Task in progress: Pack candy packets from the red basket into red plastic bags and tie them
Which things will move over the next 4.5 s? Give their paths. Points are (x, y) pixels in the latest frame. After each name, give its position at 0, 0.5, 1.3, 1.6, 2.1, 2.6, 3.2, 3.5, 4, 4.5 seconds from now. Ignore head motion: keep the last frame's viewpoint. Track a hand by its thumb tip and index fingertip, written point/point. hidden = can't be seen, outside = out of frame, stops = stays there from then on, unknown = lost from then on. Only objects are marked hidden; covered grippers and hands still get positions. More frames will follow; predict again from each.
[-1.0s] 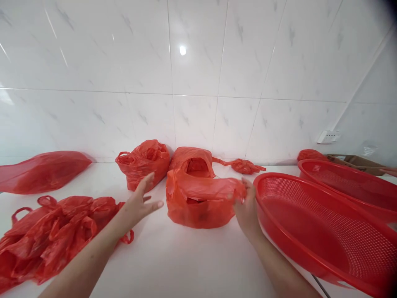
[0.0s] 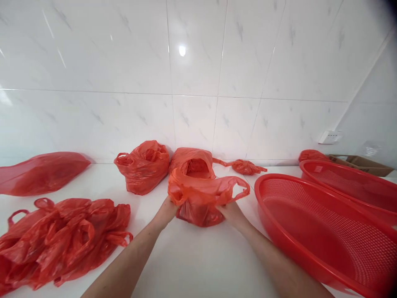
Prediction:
filled red plastic bag: (200, 201) (203, 192) (203, 200) (206, 205) (201, 209) (193, 222) (198, 224) (198, 224) (198, 222) (201, 221)
left hand: (188, 196)/(188, 187) (184, 185)/(186, 185) (177, 186)/(181, 185) (172, 188)/(185, 187) (184, 186)/(188, 184) (188, 194)/(188, 186) (192, 193)/(195, 187) (190, 191)/(193, 187) (192, 193)/(197, 190) (196, 200)/(192, 201)

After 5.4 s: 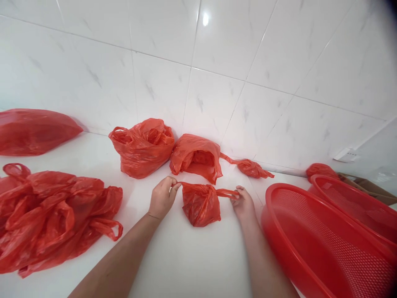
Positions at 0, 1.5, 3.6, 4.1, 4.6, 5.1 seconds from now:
filled red plastic bag: (201, 204) outside hidden hidden hidden hidden
red plastic bag with long twisted handle: hidden hidden (202, 162) (202, 163) (186, 177) (195, 198)
left hand: (179, 183)/(176, 186) (34, 189)/outside unknown
right hand: (237, 189)/(238, 188) (197, 201)/(194, 199) (200, 176)/(195, 172) (192, 192)/(192, 175) (210, 203)/(205, 197) (207, 201)/(202, 194)

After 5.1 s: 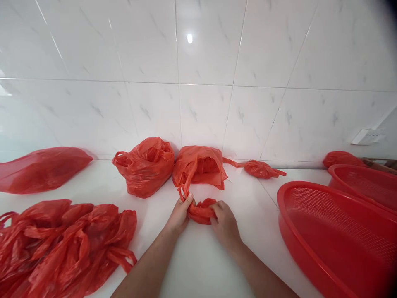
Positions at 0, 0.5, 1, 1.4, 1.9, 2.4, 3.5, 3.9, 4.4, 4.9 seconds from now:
red plastic bag with long twisted handle: (202, 212) (217, 200) (222, 201) (228, 201) (217, 207) (207, 212) (200, 227) (207, 219) (208, 223) (205, 224)
left hand: (192, 193)/(192, 204) (195, 197)/(192, 199) (193, 197)/(191, 196) (201, 218)/(206, 225) (173, 207)/(185, 208) (207, 222)/(211, 226) (193, 247)/(198, 213) (205, 232)/(212, 225) (214, 262)/(220, 271) (215, 249)/(210, 219)
right hand: (215, 213)/(209, 206) (247, 198)/(247, 195) (228, 211)/(222, 215) (237, 205)/(232, 193) unknown

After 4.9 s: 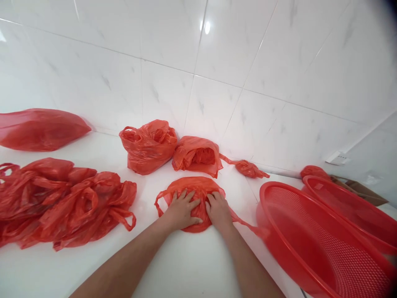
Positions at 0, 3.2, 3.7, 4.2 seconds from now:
red plastic bag with long twisted handle: (195, 204) (186, 202) hidden hidden
red plastic basket: (350, 207) hidden (223, 207) (262, 218)
left hand: (202, 223)/(200, 201) (199, 218)/(203, 213) unknown

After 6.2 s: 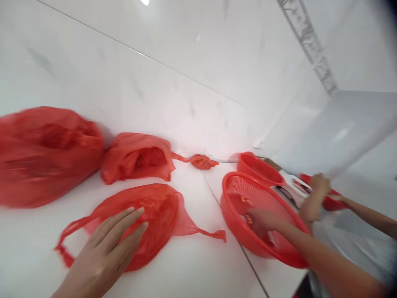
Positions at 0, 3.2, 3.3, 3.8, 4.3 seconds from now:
red plastic bag with long twisted handle: (140, 223) hidden hidden (147, 220) (146, 220)

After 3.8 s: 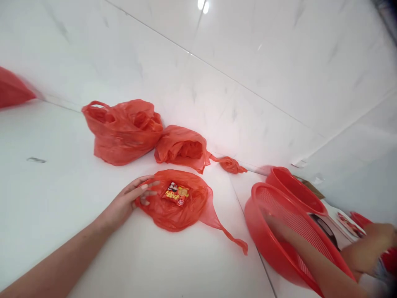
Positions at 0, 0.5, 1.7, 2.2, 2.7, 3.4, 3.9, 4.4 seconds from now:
red plastic bag with long twisted handle: (177, 200) (177, 200) hidden (174, 200) (180, 198) (184, 198) (171, 190) (171, 185)
pink and white candy packets: hidden (217, 183) (169, 186) stops
small red and gold candies: hidden hidden hidden hidden (247, 187) (174, 203) (174, 203) hidden

